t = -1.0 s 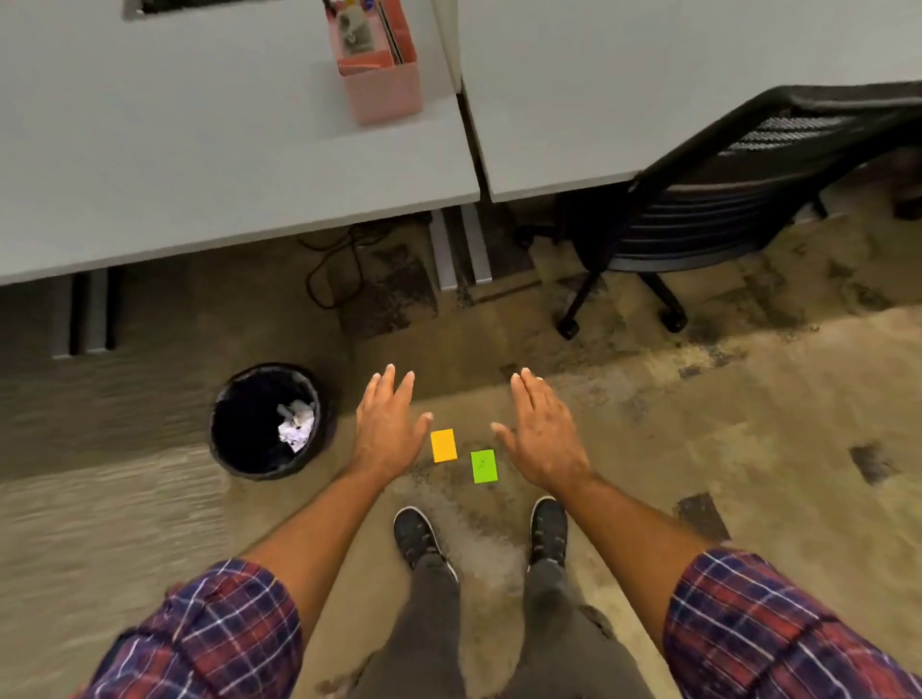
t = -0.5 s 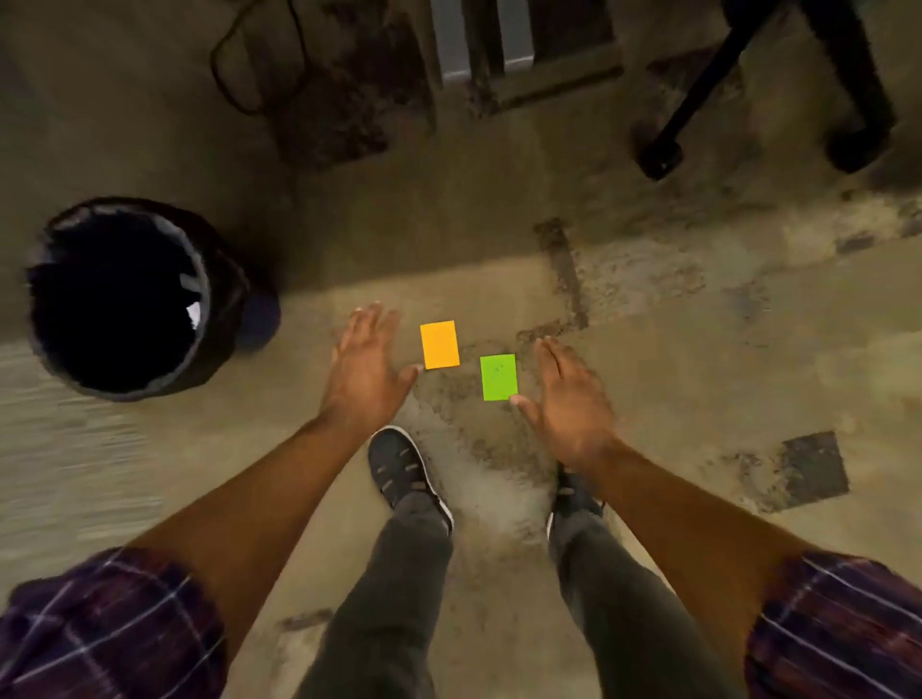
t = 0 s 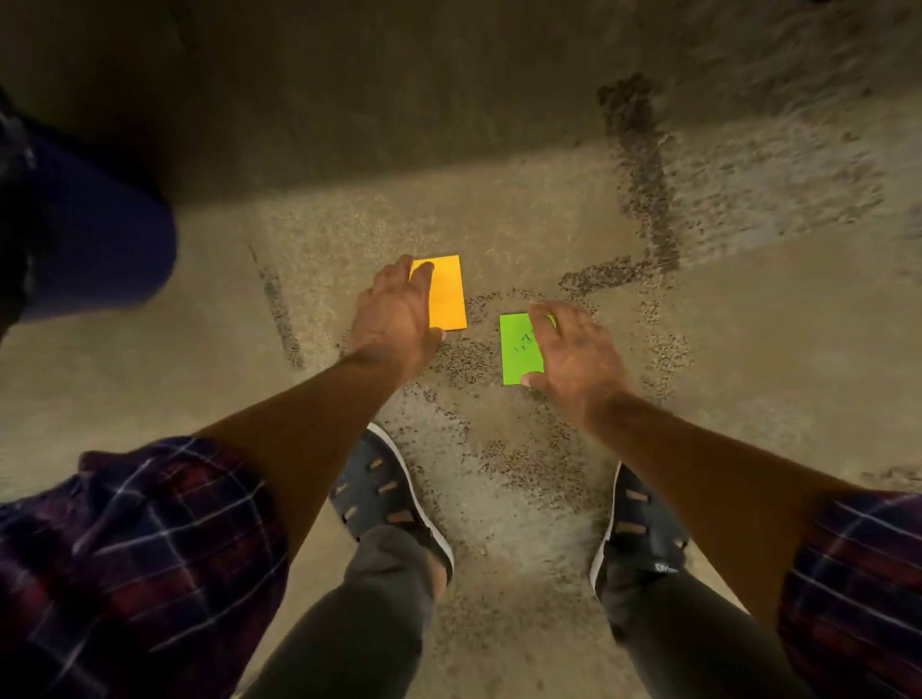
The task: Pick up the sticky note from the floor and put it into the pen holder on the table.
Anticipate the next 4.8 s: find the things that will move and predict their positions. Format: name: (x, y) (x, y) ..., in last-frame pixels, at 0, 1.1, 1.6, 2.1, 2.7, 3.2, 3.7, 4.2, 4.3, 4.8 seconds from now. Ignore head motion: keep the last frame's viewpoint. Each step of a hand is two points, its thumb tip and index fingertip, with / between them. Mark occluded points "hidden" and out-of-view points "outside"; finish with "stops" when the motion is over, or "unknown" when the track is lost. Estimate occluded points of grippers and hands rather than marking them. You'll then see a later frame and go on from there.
orange sticky note: (441, 293) (444, 315) (437, 303) hidden hidden hidden hidden hidden hidden hidden
green sticky note: (524, 347) (524, 389) (523, 372) (568, 213) hidden hidden hidden hidden hidden hidden
left hand: (438, 333)/(419, 262) (412, 311)/(430, 273) (392, 289)/(404, 270) unknown
right hand: (527, 381)/(539, 303) (533, 420)/(550, 356) (530, 360)/(532, 344) unknown

